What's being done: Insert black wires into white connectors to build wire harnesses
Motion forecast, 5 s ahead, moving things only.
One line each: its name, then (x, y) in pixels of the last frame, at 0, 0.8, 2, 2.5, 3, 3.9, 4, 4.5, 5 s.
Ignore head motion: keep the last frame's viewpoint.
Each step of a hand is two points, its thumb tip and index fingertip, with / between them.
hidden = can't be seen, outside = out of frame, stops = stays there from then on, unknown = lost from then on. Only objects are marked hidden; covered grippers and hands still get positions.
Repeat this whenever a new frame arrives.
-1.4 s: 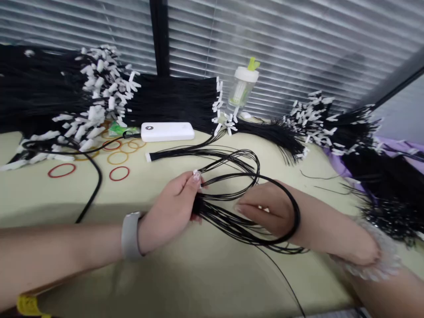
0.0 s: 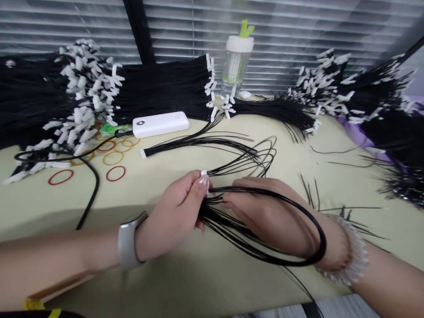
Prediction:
black wire harness with white connectors: (233, 230) (242, 219) (241, 235) (240, 237) (244, 242) (234, 222) (233, 225) (233, 231) (241, 219)
left hand: (209, 179)/(211, 196) (208, 177)/(213, 195) (216, 188)/(214, 209) (217, 187)/(214, 209) (221, 193)/(212, 215) (205, 170)/(207, 184) (207, 173)/(209, 187) (211, 178)/(213, 193) (209, 175)/(210, 191)
right hand: (229, 206)/(230, 213) (296, 146)/(299, 123) (235, 191)/(235, 202) (237, 196)/(234, 204) (237, 196)/(234, 204) (234, 205)/(255, 218) (224, 207)/(243, 222) (223, 213)/(230, 227) (335, 108)/(330, 98)

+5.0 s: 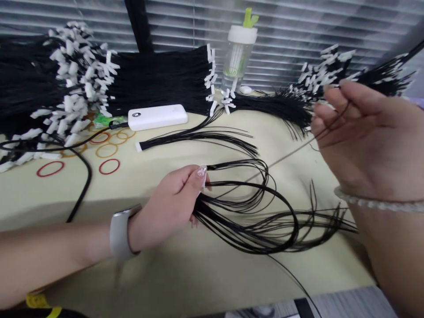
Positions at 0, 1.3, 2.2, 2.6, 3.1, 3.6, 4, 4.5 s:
black wire harness with white connectors: (238, 216) (235, 230) (236, 238) (237, 239) (235, 236) (233, 215) (231, 223) (235, 213)
left hand: (207, 170)/(208, 186) (211, 175)/(207, 197) (215, 182)/(207, 207) (215, 182)/(207, 205) (213, 176)/(209, 200) (199, 160)/(202, 180) (204, 163)/(206, 181) (204, 166)/(206, 185)
right hand: (341, 103)/(337, 91) (241, 195)/(237, 192) (235, 197)/(230, 199) (233, 192)/(232, 197) (230, 188)/(233, 192) (238, 195)/(260, 209) (218, 204)/(218, 222) (297, 135)/(289, 128)

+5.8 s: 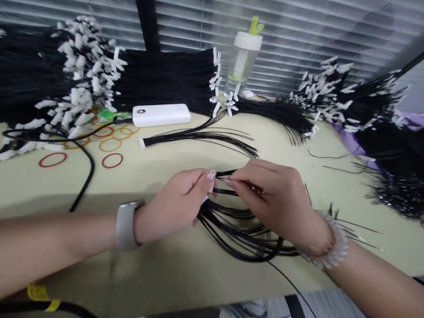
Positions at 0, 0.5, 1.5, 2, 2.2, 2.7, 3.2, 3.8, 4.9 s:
black wire harness with white connectors: (237, 224) (240, 227) (240, 219) (237, 200) (235, 210) (232, 220) (235, 217) (240, 206) (238, 202)
left hand: (217, 175)/(212, 198) (219, 177)/(211, 198) (217, 165)/(215, 183) (205, 157)/(209, 172) (209, 159)/(210, 176) (214, 168)/(211, 184) (216, 169)/(213, 186) (214, 169)/(213, 187) (208, 161)/(207, 179)
right hand: (236, 183)/(230, 188) (230, 185)/(237, 179) (252, 207)/(277, 216) (255, 196)/(287, 204) (237, 200)/(254, 213) (222, 203)/(226, 221) (241, 193)/(245, 202) (301, 126)/(295, 124) (380, 113)/(347, 91)

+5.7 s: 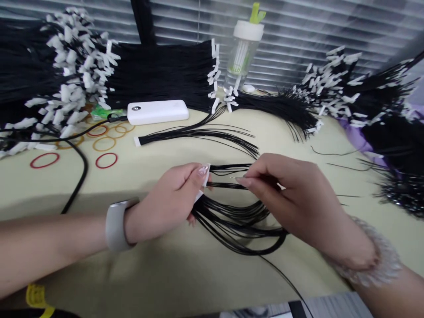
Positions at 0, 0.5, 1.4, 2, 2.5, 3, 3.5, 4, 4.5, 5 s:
black wire harness with white connectors: (235, 216) (236, 229) (234, 236) (239, 209) (235, 224) (233, 229) (239, 209) (238, 206) (238, 200) (237, 196)
left hand: (210, 170)/(210, 190) (214, 177)/(203, 200) (218, 183)/(205, 205) (207, 163)/(203, 183) (210, 164)/(208, 181) (212, 169)/(210, 184) (211, 172)/(208, 190) (207, 163)/(205, 184) (206, 163)/(205, 183) (201, 160)/(205, 175)
right hand: (247, 179)/(250, 184) (233, 185)/(233, 193) (237, 192)/(231, 199) (261, 184)/(292, 179) (219, 204)/(228, 219) (224, 205)/(221, 217) (323, 114)/(303, 123) (264, 173)/(258, 164) (316, 125)/(310, 129) (292, 145)/(289, 149)

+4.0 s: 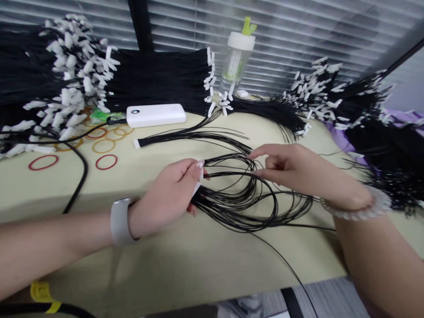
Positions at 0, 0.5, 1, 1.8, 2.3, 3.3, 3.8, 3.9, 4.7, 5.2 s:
black wire harness with white connectors: (235, 201) (235, 196) (234, 192) (228, 176) (231, 184) (234, 211) (233, 212) (233, 212) (232, 214) (231, 217)
left hand: (206, 162)/(205, 182) (206, 162)/(205, 181) (201, 160)/(204, 174) (192, 147)/(195, 162) (197, 153)/(198, 170) (211, 171)/(207, 192) (213, 173)/(205, 193) (212, 172)/(206, 193) (213, 170)/(206, 193) (213, 170)/(208, 196)
right hand: (258, 171)/(253, 164) (303, 128)/(298, 132) (282, 145)/(280, 149) (298, 144)/(295, 152) (327, 119)/(362, 74) (240, 180)/(236, 186) (244, 181)/(236, 185) (243, 181)/(236, 185) (240, 183)/(238, 186) (237, 185)/(231, 182)

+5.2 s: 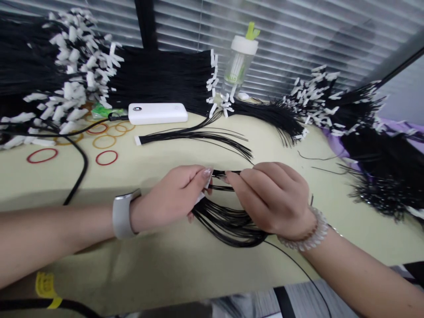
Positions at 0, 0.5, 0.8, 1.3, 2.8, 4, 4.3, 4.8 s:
black wire harness with white connectors: (231, 216) (228, 219) (230, 221) (231, 204) (227, 215) (235, 195) (233, 192) (235, 185)
left hand: (214, 169)/(207, 194) (215, 170)/(208, 196) (216, 172)/(208, 197) (203, 156)/(202, 175) (204, 161)/(204, 178) (207, 159)/(205, 178) (203, 155)/(203, 173) (203, 154)/(200, 174)
right hand: (236, 184)/(231, 181) (228, 192)/(234, 196) (229, 191)/(232, 196) (248, 179)/(268, 168) (216, 200)/(227, 214) (329, 120)/(324, 110) (262, 172)/(256, 163) (321, 125)/(347, 85)

